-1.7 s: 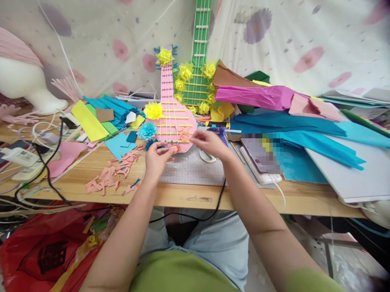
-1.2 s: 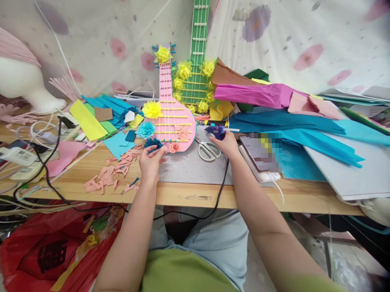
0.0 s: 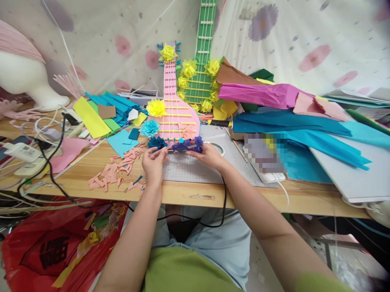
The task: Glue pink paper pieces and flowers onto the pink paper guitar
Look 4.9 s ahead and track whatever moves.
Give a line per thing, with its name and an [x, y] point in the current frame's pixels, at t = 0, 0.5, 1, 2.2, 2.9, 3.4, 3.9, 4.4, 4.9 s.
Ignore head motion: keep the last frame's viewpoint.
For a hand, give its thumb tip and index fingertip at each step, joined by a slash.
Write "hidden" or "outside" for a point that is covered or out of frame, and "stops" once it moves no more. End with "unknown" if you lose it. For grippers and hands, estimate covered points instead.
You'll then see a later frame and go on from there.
blue hot glue gun: [190, 145] [191, 144] [212, 131] [222, 131] stops
small pink paper piece: [168, 148] [168, 149] [169, 149] [186, 137] [182, 136] [183, 134] [186, 133] [186, 141] [184, 141]
left hand: [166, 148]/[156, 149] [167, 149]/[158, 149] [168, 149]/[160, 148] [185, 137]/[178, 131] [183, 134]/[177, 129] [186, 136]/[176, 130] [184, 132]/[173, 127] [184, 144]/[186, 145] [180, 144]/[182, 146]
right hand: [186, 153]/[188, 152] [187, 151]/[189, 150] [205, 136]/[208, 135] [186, 136]/[190, 136] [185, 137]/[188, 138] [185, 136]/[190, 133] [188, 129]/[191, 131] [194, 141]/[194, 140] [188, 146]/[187, 145]

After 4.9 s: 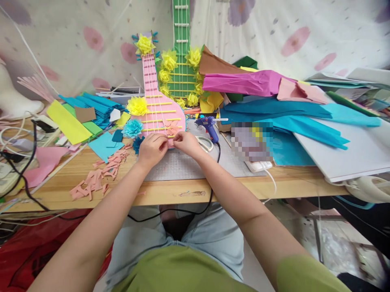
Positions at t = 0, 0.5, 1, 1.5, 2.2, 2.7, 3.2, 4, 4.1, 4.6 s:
small pink paper piece: hidden hidden hidden hidden hidden hidden hidden [179, 132] [179, 132] [171, 124]
left hand: [166, 143]/[168, 144] [167, 142]/[169, 144] [165, 141]/[168, 144] [166, 141]/[168, 143] [164, 142]/[167, 143] [148, 131]/[151, 127] [162, 133]/[165, 128] [178, 137]/[178, 132] [176, 135]/[176, 131] [168, 128]/[171, 125]
right hand: [175, 144]/[174, 143] [169, 143]/[171, 142] [173, 144]/[168, 140] [171, 144]/[170, 136] [171, 144]/[167, 134] [184, 133]/[187, 132] [180, 139]/[188, 134] [178, 139]/[183, 132] [179, 138]/[185, 131] [187, 127]/[195, 124]

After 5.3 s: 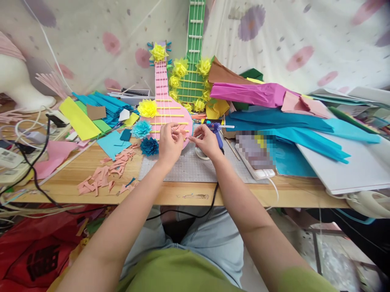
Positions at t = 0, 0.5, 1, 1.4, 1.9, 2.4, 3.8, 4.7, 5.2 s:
blue hot glue gun: [215, 129] [215, 129] [217, 127] [217, 128] [229, 124] [220, 140] [219, 140] [216, 129] [213, 131]
small pink paper piece: [186, 136] [193, 140] [195, 145] [196, 146] [194, 147] [192, 147] [192, 147] [158, 143] [161, 144]
left hand: [179, 134]/[178, 126] [194, 137]/[189, 137] [194, 146]/[188, 142] [195, 147]/[187, 143] [197, 147]/[187, 144] [192, 148]/[186, 144] [192, 148]/[184, 144] [158, 142]/[142, 141] [160, 142]/[147, 148]
right hand: [187, 136]/[195, 134] [195, 142]/[196, 140] [217, 136]/[227, 137] [215, 138]/[222, 133] [218, 134]/[220, 130] [216, 146]/[221, 153] [214, 146]/[221, 151] [213, 133]/[218, 133] [217, 132]/[227, 140]

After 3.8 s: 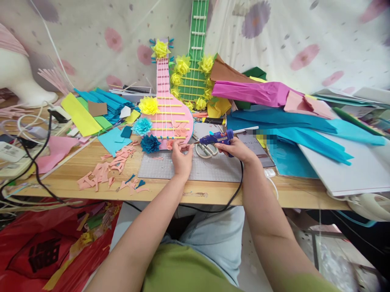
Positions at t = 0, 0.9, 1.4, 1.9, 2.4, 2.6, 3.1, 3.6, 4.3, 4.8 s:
blue hot glue gun: [219, 139] [216, 128] [213, 129] [201, 138] [209, 130] [212, 124] stops
small pink paper piece: [192, 145] [158, 140] [161, 141] [165, 140] [168, 138] [173, 137] [180, 135] [177, 134] [165, 133] [179, 139]
left hand: [192, 146]/[184, 142] [158, 140]/[143, 138] [161, 140]/[148, 145] [166, 138]/[153, 142] [168, 134]/[156, 138] [175, 134]/[163, 136] [181, 135]/[173, 135] [175, 135]/[167, 133] [165, 132]/[156, 130] [180, 144]/[180, 141]
right hand: [214, 145]/[222, 150] [213, 132]/[220, 132] [218, 130]/[228, 138] [204, 142]/[207, 137] [210, 135]/[213, 127] [214, 129]/[219, 124] [195, 142]/[200, 141] [176, 135]/[180, 138] [182, 135]/[186, 135] [184, 144]/[187, 144]

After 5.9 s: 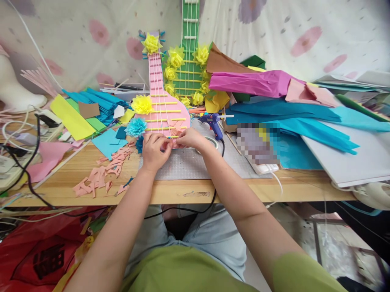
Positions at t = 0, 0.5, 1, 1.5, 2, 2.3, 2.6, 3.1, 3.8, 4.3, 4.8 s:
small pink paper piece: hidden hidden hidden hidden hidden hidden hidden hidden [181, 128] [172, 127] [165, 127]
left hand: [170, 143]/[170, 144] [169, 143]/[170, 144] [168, 143]/[169, 144] [168, 143]/[169, 144] [149, 139]/[150, 136] [141, 137]/[142, 134] [146, 126]/[149, 126] [163, 123]/[160, 128] [182, 129]/[180, 122] [170, 130]/[169, 124] [166, 133]/[162, 125]
right hand: [176, 145]/[178, 147] [175, 144]/[175, 148] [177, 145]/[176, 145] [172, 145]/[174, 145] [189, 126]/[196, 127] [202, 117]/[208, 126] [191, 125]/[189, 126] [183, 132]/[182, 128] [179, 131]/[191, 123] [180, 131]/[187, 125] [200, 119]/[205, 110]

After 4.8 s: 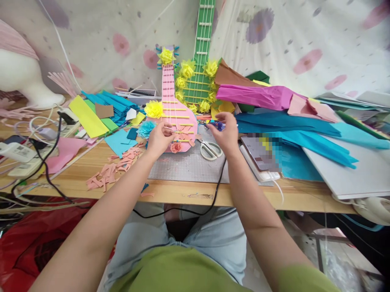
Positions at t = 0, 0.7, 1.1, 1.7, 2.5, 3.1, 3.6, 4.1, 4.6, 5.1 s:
blue hot glue gun: [217, 125] [212, 127] [217, 129] [208, 132] [202, 136] [203, 134] [203, 136] [219, 127] [217, 131] [213, 129]
small pink paper piece: [174, 131] [176, 131] [175, 131] [175, 136] [176, 139] [177, 139] [177, 138] [173, 136] [166, 136] [162, 136]
left hand: [174, 136]/[171, 128] [177, 135]/[173, 128] [177, 135]/[172, 129] [176, 137]/[169, 131] [177, 140]/[170, 131] [179, 141]/[171, 132] [178, 140]/[171, 132] [175, 138]/[167, 130] [169, 137]/[162, 126] [163, 138]/[156, 125]
right hand: [207, 125]/[212, 117] [213, 130]/[211, 132] [217, 135]/[226, 134] [204, 137]/[205, 140] [197, 142]/[200, 144] [199, 140]/[200, 141] [198, 142]/[200, 142] [213, 132]/[214, 133] [212, 135]/[219, 135] [197, 146]/[206, 140]

